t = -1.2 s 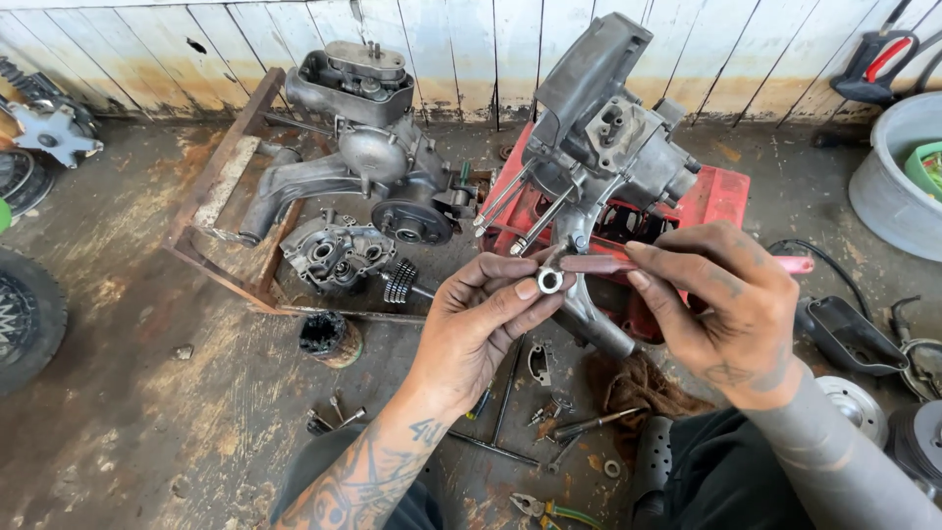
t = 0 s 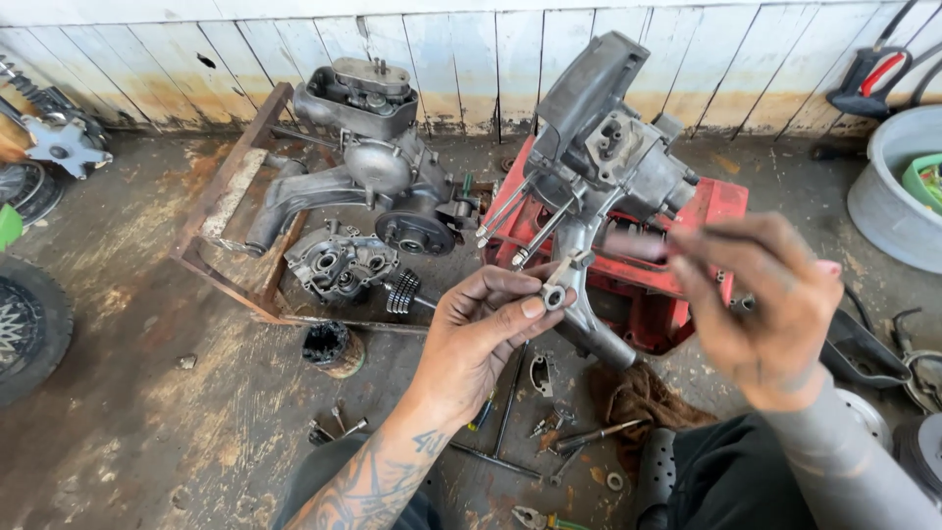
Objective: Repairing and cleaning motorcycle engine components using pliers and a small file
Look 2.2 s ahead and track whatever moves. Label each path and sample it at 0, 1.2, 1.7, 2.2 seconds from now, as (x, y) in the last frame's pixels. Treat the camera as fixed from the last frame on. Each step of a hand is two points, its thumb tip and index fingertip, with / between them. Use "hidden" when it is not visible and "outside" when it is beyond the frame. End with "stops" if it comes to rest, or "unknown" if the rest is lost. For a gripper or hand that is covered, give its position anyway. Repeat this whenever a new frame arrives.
small metal lever with ring-shaped end: (555, 293) (474, 370) (456, 443) hidden
left hand: (531, 311)/(532, 291) (466, 378)/(476, 356) (470, 457)/(473, 440) (454, 457)/(459, 446)

